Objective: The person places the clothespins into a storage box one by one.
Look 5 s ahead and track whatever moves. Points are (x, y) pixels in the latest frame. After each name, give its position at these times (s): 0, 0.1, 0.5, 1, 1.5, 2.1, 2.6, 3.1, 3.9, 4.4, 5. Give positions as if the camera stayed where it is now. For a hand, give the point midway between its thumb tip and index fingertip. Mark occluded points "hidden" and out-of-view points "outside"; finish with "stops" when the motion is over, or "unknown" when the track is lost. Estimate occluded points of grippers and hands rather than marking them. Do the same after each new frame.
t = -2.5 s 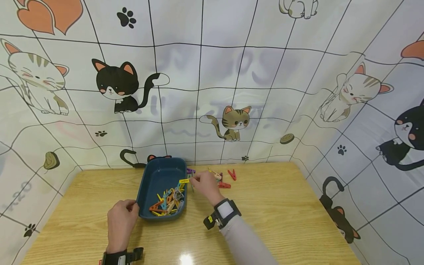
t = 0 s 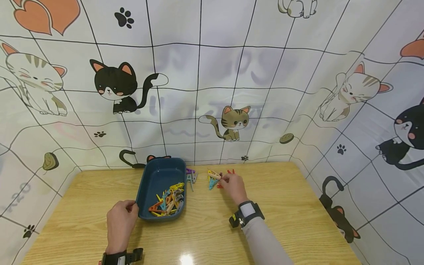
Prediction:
red clothespin: (220, 186) (220, 186) hidden hidden hidden (216, 190) (204, 190) (186, 195) (177, 203) (173, 208) (173, 208)
right hand: (223, 181) (222, 182) (221, 184) (222, 185) (223, 182) (219, 184) (208, 183) (190, 188) (181, 199) (184, 198) (202, 191)

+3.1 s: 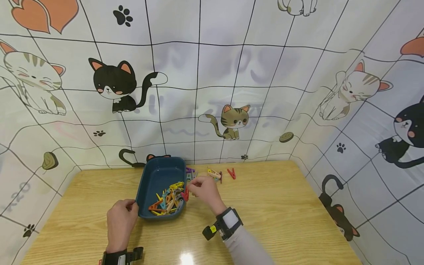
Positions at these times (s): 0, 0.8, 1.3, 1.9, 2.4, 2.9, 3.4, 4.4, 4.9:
red clothespin: (185, 194) (177, 202) (173, 207) stops
right hand: (190, 187) (180, 198) (184, 197) (202, 190) (217, 182) (229, 175) (235, 172) (232, 171) (231, 171)

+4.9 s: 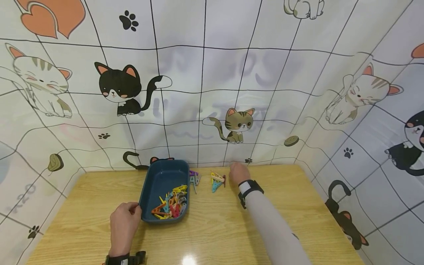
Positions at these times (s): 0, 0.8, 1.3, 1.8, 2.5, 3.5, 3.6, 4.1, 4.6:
red clothespin: hidden hidden (230, 181) (226, 183) (209, 186) (177, 200) (174, 202) (163, 211) (162, 211)
right hand: (235, 174) (234, 174) (232, 177) (229, 178) (214, 182) (182, 195) (179, 197) (166, 207) (164, 209)

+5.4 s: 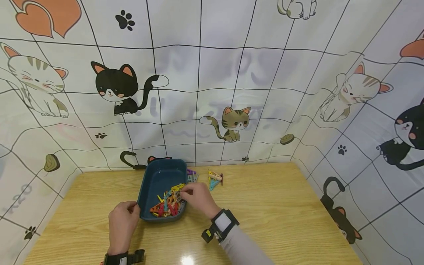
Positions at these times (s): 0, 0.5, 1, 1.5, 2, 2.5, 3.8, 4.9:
pale gray-blue clothespin: (190, 178) (190, 178) (190, 178) (191, 180) (191, 181) (192, 181) (180, 179) (156, 195)
right hand: (183, 194) (194, 187) (198, 188) (198, 191) (198, 193) (200, 192) (190, 189) (169, 203)

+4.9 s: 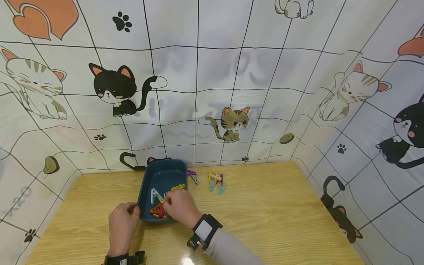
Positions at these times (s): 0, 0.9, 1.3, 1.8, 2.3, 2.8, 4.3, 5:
pale gray-blue clothespin: (156, 196) (148, 209) stops
right hand: (169, 204) (166, 206) (174, 199) (182, 193) (195, 186) (210, 181) (229, 184) (229, 186)

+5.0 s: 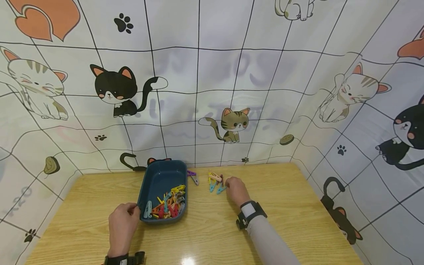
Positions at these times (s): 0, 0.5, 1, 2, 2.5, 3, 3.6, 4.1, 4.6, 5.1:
turquoise clothespin: (221, 190) (218, 188) (217, 188) (199, 182) (183, 186) (170, 189) (163, 195) (162, 200) (159, 201) (159, 201)
right hand: (229, 187) (227, 189) (226, 190) (208, 186) (192, 189) (180, 192) (172, 197) (170, 198) (176, 194) (189, 185)

